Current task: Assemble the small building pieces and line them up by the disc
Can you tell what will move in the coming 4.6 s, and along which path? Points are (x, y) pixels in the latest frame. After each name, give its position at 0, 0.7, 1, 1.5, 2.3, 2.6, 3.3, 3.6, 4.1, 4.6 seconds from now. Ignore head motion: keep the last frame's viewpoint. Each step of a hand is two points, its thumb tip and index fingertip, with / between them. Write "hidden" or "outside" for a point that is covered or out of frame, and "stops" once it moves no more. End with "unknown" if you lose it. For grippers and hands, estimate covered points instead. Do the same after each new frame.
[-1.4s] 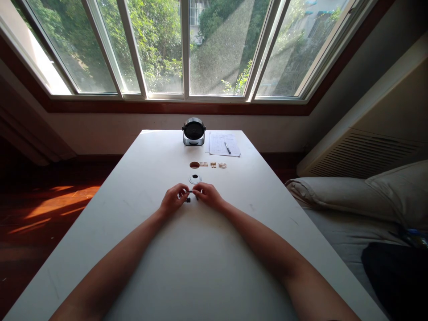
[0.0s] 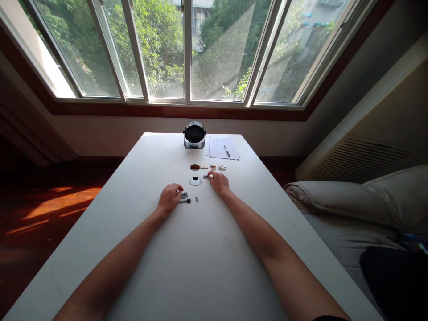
right hand: (210, 177)/(208, 175) (209, 176)/(209, 174) (210, 177)/(210, 175) (210, 177)/(210, 178) (190, 189)/(191, 193) stops

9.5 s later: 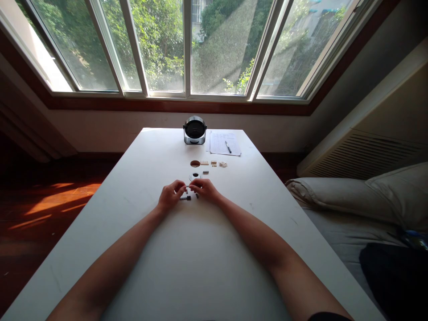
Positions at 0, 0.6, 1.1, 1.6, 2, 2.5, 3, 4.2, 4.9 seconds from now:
thin gray building rod: (187, 186) (188, 186) (206, 176) stops
thin gray building rod: (183, 199) (183, 199) (183, 199) (183, 199) (183, 199) (183, 199) (183, 199) (185, 196) (186, 188)
right hand: (190, 187)/(190, 189) (193, 187)/(192, 187) (211, 176)/(210, 175) (209, 175)/(208, 169) (208, 176)/(207, 171) (208, 175)/(206, 172) (207, 175)/(206, 171) (208, 173)/(208, 170) (190, 186)/(192, 190)

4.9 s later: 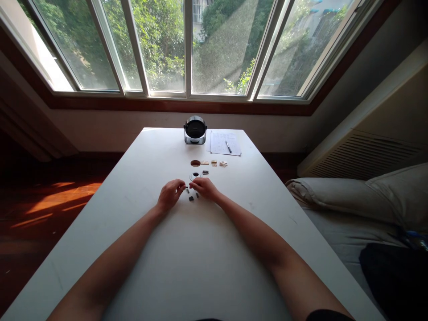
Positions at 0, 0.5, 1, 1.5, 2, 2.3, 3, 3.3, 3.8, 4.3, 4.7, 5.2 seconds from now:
thin gray building rod: (187, 187) (187, 187) (187, 186) (187, 185) (186, 184) (186, 185) (187, 186) (187, 186) (187, 186) (187, 186) (188, 186) (205, 179)
right hand: (191, 185)/(192, 190) (189, 187)/(189, 189) (190, 188)/(191, 187) (190, 186)/(191, 188) (190, 187)/(191, 187) (190, 186)/(190, 187) (190, 187)/(190, 187) (190, 187)/(190, 187) (191, 188)/(189, 187) (191, 188)/(190, 187) (192, 187)/(190, 186) (208, 178)/(207, 178)

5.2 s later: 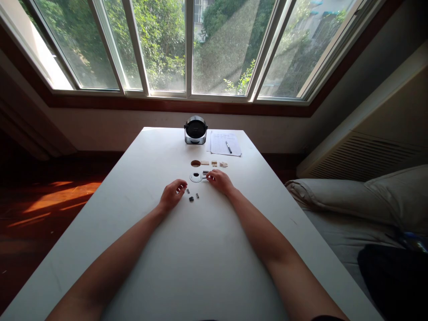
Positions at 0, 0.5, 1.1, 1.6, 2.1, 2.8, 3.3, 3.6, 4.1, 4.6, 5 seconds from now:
right hand: (209, 178)/(207, 178) (210, 177)/(208, 175) (211, 175)/(209, 175) (210, 175)/(210, 175) (198, 184)/(197, 185) (194, 190)/(191, 188) (195, 190)/(190, 188) (192, 192)/(190, 191) (192, 189)/(190, 189) (191, 186)/(191, 186) (191, 186)/(191, 187)

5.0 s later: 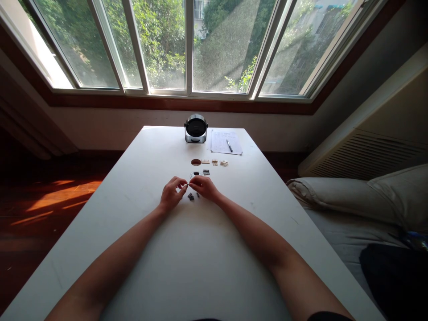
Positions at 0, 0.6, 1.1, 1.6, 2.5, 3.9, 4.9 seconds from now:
small gray connector: (189, 185) (188, 185) (188, 185) (188, 185) (188, 185) (188, 184) (216, 171)
right hand: (191, 185)/(191, 186) (190, 185)/(191, 186) (191, 185)/(191, 187) (191, 186)/(191, 186) (190, 185)/(190, 186) (191, 185)/(190, 185) (218, 171)/(218, 171)

